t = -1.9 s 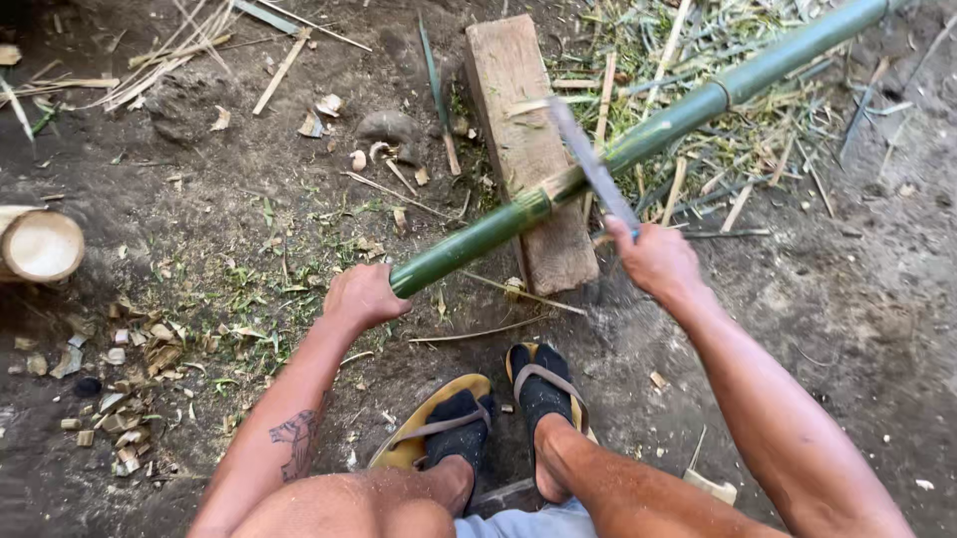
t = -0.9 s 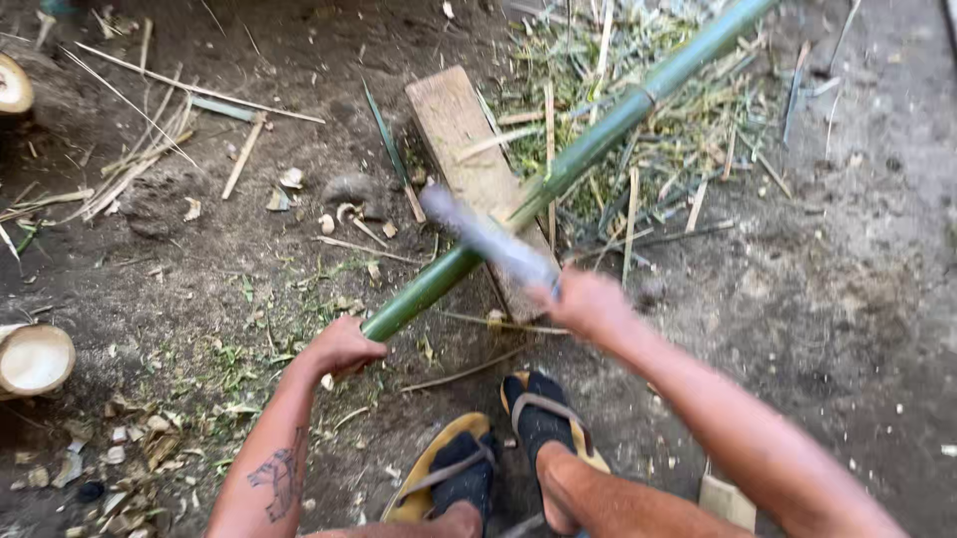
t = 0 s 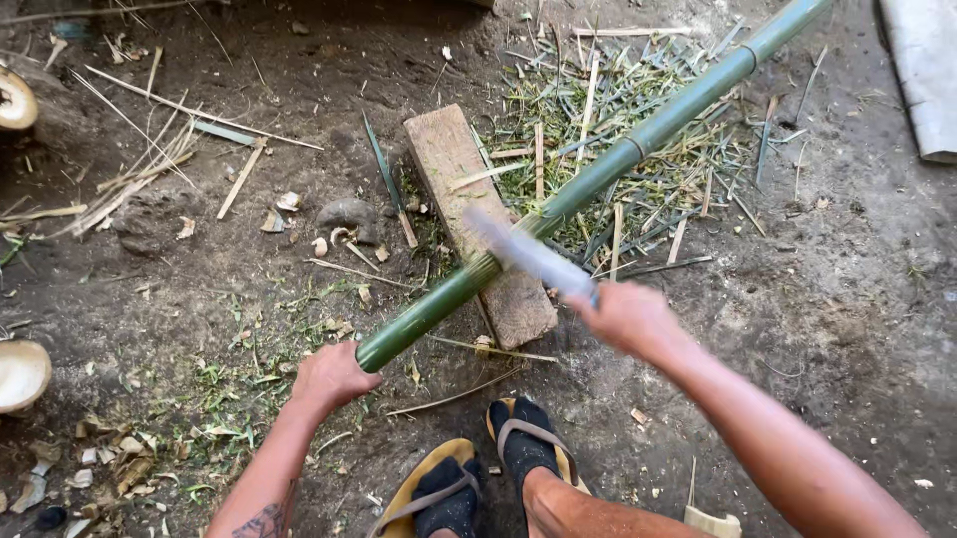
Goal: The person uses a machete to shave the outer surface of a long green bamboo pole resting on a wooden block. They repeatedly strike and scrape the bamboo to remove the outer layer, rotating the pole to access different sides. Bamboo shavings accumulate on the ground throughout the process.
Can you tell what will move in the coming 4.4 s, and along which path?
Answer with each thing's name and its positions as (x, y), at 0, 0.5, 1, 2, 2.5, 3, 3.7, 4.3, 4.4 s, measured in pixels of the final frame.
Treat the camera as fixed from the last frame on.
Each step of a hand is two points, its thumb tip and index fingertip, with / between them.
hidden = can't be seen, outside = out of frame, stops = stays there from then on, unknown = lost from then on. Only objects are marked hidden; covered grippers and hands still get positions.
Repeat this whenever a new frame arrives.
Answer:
long green bamboo pole: (595, 179) (598, 186) (587, 183) (585, 171) (592, 170) (547, 189) (534, 222) (542, 228) (542, 232)
machete with blue handle: (538, 260) (523, 287) (488, 319) (544, 240) (587, 228) (534, 246) (517, 256) (514, 254) (484, 298)
left hand: (371, 380)/(359, 367) (374, 376)/(357, 369) (371, 379)/(361, 371) (363, 379)/(362, 369) (499, 273)/(469, 252) (376, 350)/(353, 331) (415, 365)/(405, 347) (430, 375)/(409, 359) (428, 379)/(410, 359)
right hand: (574, 303)/(610, 323) (568, 313)/(603, 319) (534, 342)/(569, 343) (569, 285)/(597, 302) (598, 273)/(623, 297) (554, 291)/(582, 309) (550, 310)/(579, 305) (535, 305)/(563, 313) (530, 329)/(556, 326)

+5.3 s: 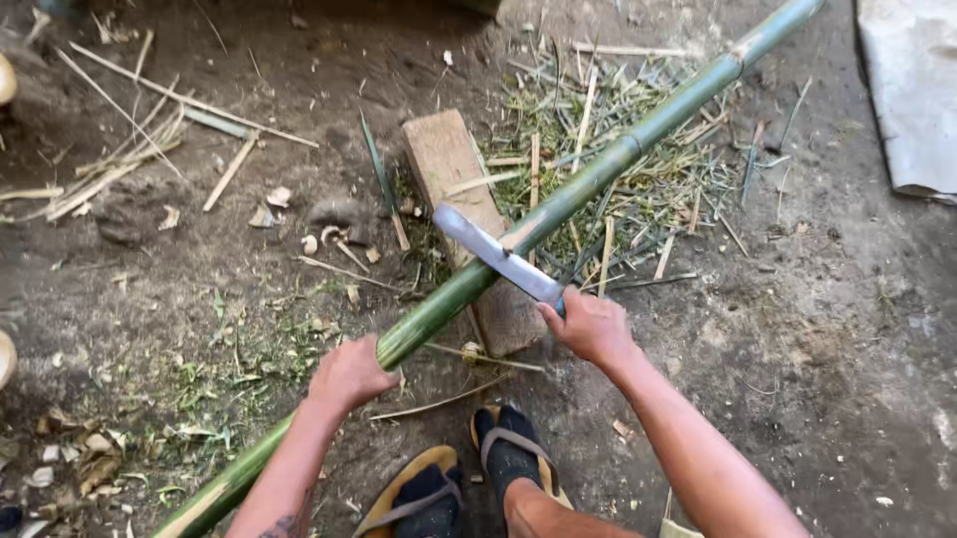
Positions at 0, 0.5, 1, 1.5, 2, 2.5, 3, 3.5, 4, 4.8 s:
long green bamboo pole: (523, 236) (521, 251) (521, 251) (516, 246) (520, 263) (519, 249) stops
machete with blue handle: (505, 262) (563, 238) (598, 222) (495, 266) (460, 322) (496, 282) (492, 282) (440, 344) (460, 324) (617, 211)
left hand: (390, 391)/(378, 370) (391, 390)/(373, 371) (390, 389)/(370, 366) (388, 378)/(369, 362) (386, 376)/(374, 362) (385, 367)/(372, 359) (389, 376)/(374, 362) stops
right hand: (530, 319)/(562, 320) (576, 288)/(597, 298) (611, 267)/(631, 290) (514, 329)/(538, 338) (500, 349)/(525, 344) (529, 333)/(558, 341) (521, 332)/(547, 339) (492, 364)/(522, 362) (506, 353)/(531, 350) (610, 264)/(631, 286)

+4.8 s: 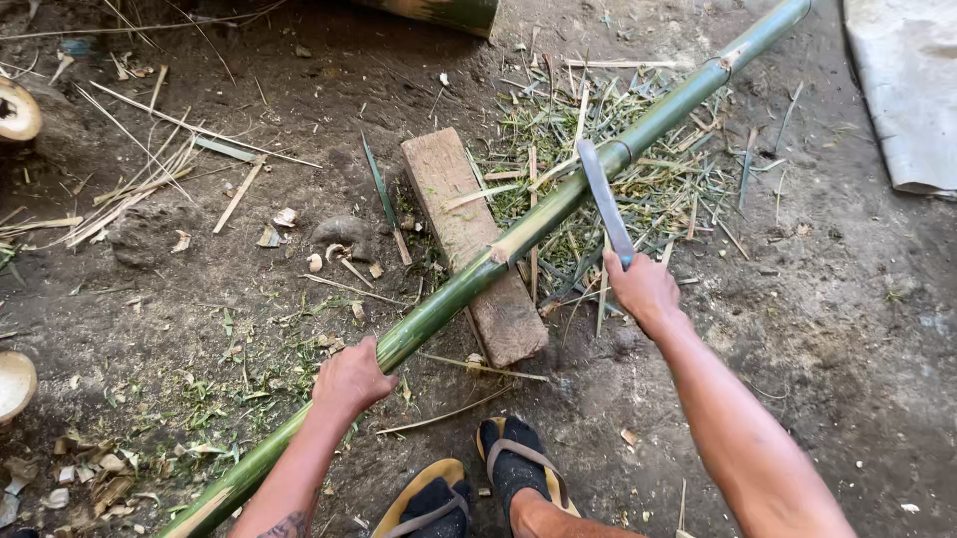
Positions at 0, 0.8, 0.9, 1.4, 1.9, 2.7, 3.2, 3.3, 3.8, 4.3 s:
long green bamboo pole: (508, 248) (521, 262) (520, 272) (517, 275) (517, 270) (519, 260) (523, 254) (523, 257) (520, 263) (518, 265)
machete with blue handle: (606, 206) (460, 326) (444, 361) (467, 338) (465, 336) (477, 301) (502, 277) (475, 305) (532, 262) (546, 249)
left hand: (390, 379)/(369, 361) (391, 385)/(375, 373) (389, 386)/(375, 373) (394, 392)/(375, 377) (393, 392)/(376, 376) (392, 393)/(377, 380) (389, 387)/(372, 373) (391, 381)/(368, 369) (392, 391)/(369, 376) (388, 398)/(373, 386)
right hand: (601, 259)/(623, 279) (506, 383)/(539, 366) (505, 387)/(533, 365) (529, 391)/(551, 375) (520, 376)/(543, 365) (519, 358)/(545, 338) (539, 337)/(564, 338) (518, 357)/(542, 336) (554, 317)/(587, 314) (563, 311)/(593, 312)

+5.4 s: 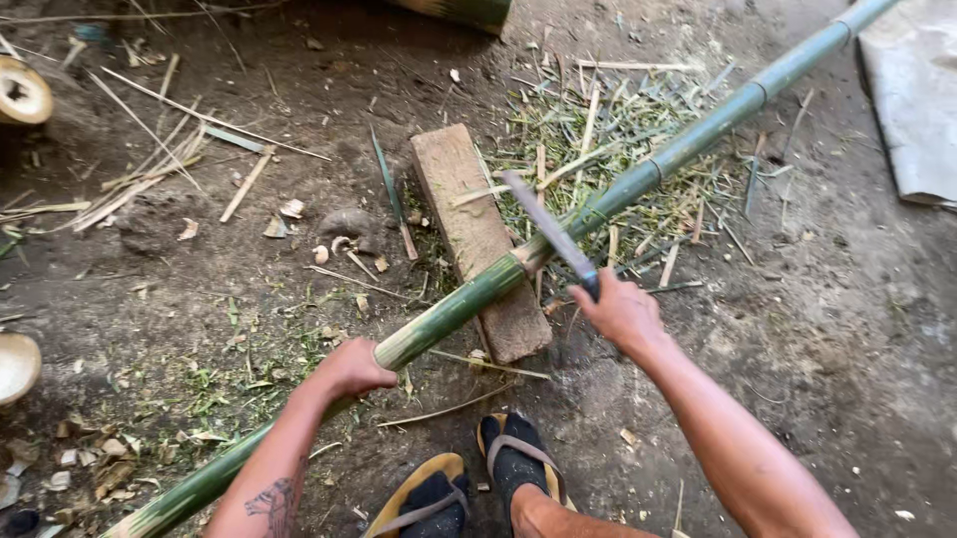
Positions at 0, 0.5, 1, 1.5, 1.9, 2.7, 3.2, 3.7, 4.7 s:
machete with blue handle: (553, 235) (559, 243) (632, 227) (477, 326) (468, 346) (547, 244) (591, 231) (561, 245) (602, 254)
left hand: (390, 383)/(384, 372) (390, 383)/(386, 376) (391, 387)/(373, 368) (390, 389)/(370, 375) (389, 390)/(372, 374) (389, 384)/(368, 377) (393, 384)/(371, 370) (389, 387)/(373, 377) (376, 372)/(370, 358)
right hand: (573, 296)/(600, 298) (580, 303)/(609, 305) (641, 289)/(671, 291) (524, 387)/(551, 372) (523, 388)/(545, 372) (567, 306)/(595, 301) (606, 293)/(632, 297) (578, 306)/(601, 310) (606, 327)/(628, 330)

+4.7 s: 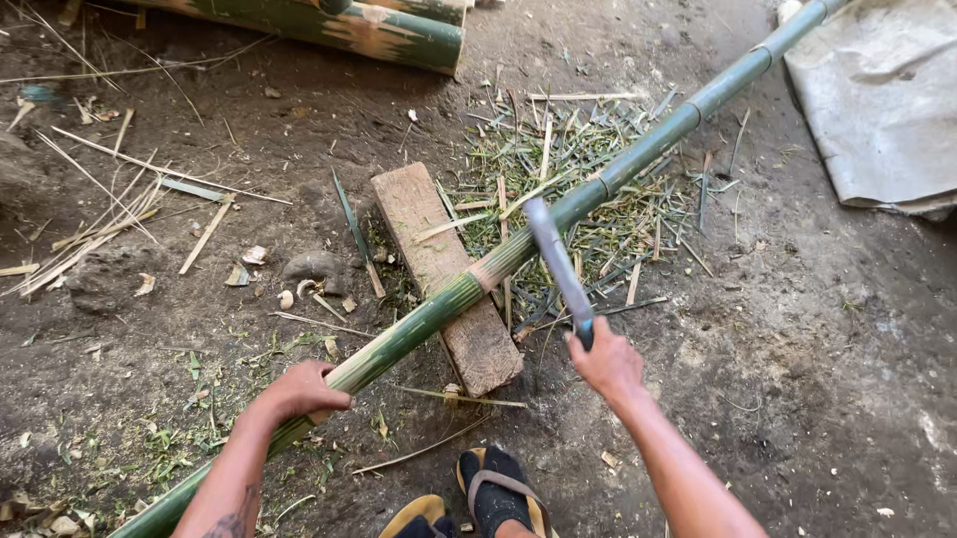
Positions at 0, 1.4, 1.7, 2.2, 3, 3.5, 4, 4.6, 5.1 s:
long green bamboo pole: (493, 267) (488, 257) (505, 286) (499, 289) (498, 292) (499, 290) (504, 279) (511, 282) (505, 290)
machete with blue handle: (561, 269) (524, 283) (531, 281) (489, 303) (423, 386) (465, 329) (490, 286) (536, 264) (491, 323)
left hand: (343, 406)/(338, 392) (353, 389)/(337, 372) (357, 429)/(350, 408) (359, 428)/(340, 416) (359, 425)/(347, 408) (363, 431)/(346, 416) (363, 433)/(351, 415) (366, 426)/(353, 411) (368, 427)/(347, 410)
right hand: (570, 341)/(592, 342) (544, 352)/(566, 349) (564, 344)/(585, 336) (513, 361)/(541, 366) (489, 399)/(516, 399) (512, 371)/(535, 365) (517, 351)/(543, 353) (562, 304)/(590, 315) (522, 375)/(553, 384)

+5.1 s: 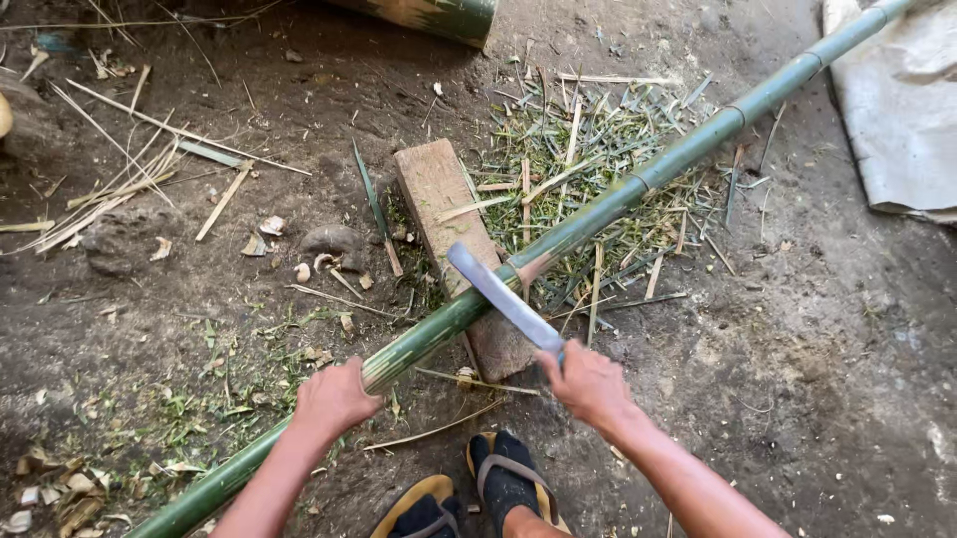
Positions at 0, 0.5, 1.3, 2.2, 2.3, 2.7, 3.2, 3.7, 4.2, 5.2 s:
long green bamboo pole: (523, 269) (519, 255) (521, 258) (534, 250) (539, 254) (532, 250) (530, 260) (525, 268) (526, 270) (522, 238)
machete with blue handle: (508, 302) (521, 278) (527, 267) (594, 240) (534, 285) (557, 250) (551, 264) (510, 296) (499, 322) (575, 263)
left hand: (379, 398)/(357, 380) (380, 391)/(354, 375) (379, 391)/(353, 376) (376, 395)/(369, 380) (378, 396)/(368, 379) (377, 397)/(368, 379) (379, 401)/(359, 380) (379, 400)/(362, 385) (379, 401)/(361, 382) (507, 290)/(472, 249)
right hand: (537, 356)/(567, 367) (549, 329)/(576, 350) (550, 323)/(571, 343) (614, 286)/(636, 313) (564, 332)/(593, 351) (576, 303)/(601, 330) (577, 312)/(601, 343) (546, 342)/(575, 359) (546, 355)/(579, 365) (586, 320)/(600, 360)

